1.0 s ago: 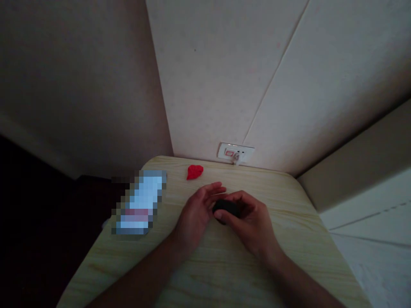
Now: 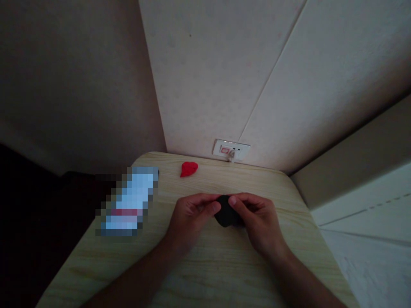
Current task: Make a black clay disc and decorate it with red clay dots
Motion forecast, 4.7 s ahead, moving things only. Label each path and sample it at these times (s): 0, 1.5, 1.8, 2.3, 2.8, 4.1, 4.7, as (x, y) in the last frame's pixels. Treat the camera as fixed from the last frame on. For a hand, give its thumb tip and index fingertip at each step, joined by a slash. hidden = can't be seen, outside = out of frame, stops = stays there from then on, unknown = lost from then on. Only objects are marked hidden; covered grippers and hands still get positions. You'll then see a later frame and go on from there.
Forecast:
black clay piece: (227, 211) (223, 211) (224, 214) (228, 218) (230, 219) (225, 226) (226, 237)
left hand: (222, 204)/(222, 196) (225, 212)/(226, 205) (229, 218)/(231, 216) (231, 218)/(230, 224) (227, 213)/(229, 231) unknown
right hand: (227, 199)/(225, 202) (228, 201)/(226, 206) (227, 204)/(231, 217) (240, 201)/(230, 232) (237, 198)/(232, 231) (229, 208)/(230, 232) (222, 209)/(228, 233)

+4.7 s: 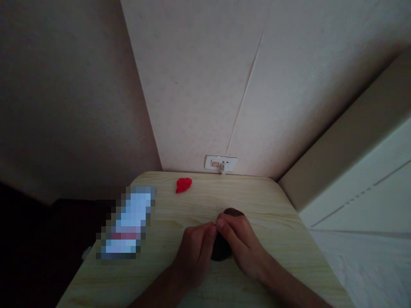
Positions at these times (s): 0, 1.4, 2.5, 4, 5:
black clay piece: (220, 245) (218, 232) (217, 234) (217, 252) (217, 240)
left hand: (215, 224)/(218, 249) (222, 232)/(219, 261) (222, 232)/(225, 258) (210, 224)/(215, 246) (213, 224)/(220, 240)
right hand: (215, 219)/(222, 241) (223, 212)/(225, 238) (215, 219)/(217, 241) (214, 225)/(224, 248) (218, 219)/(220, 245)

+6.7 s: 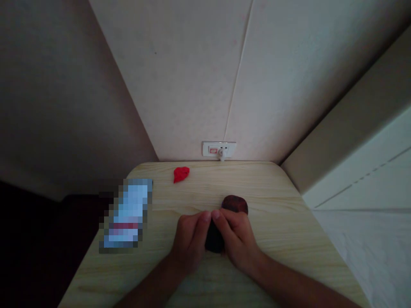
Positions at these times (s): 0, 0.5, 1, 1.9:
black clay piece: (215, 235) (218, 227) (217, 229) (217, 231)
left hand: (209, 212)/(211, 236) (219, 219)/(219, 245) (215, 215)/(221, 233) (213, 213)/(219, 233)
right hand: (214, 213)/(218, 237) (218, 206)/(218, 223) (215, 208)/(214, 221) (215, 206)/(222, 227)

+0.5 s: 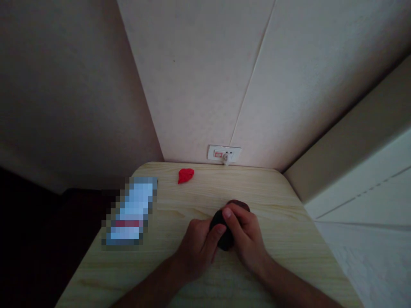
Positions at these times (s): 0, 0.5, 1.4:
left hand: (223, 222)/(222, 249) (220, 218)/(224, 237) (219, 216)/(223, 237)

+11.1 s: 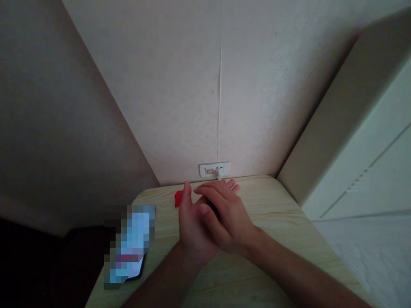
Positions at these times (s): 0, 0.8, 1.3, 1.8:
black clay piece: (211, 208) (204, 215) (204, 238) (219, 208)
left hand: (195, 179)/(223, 176) (188, 183)/(213, 180) unknown
right hand: (200, 207)/(192, 196) (189, 222)/(193, 212) (171, 253)/(176, 200) (205, 206)/(194, 198)

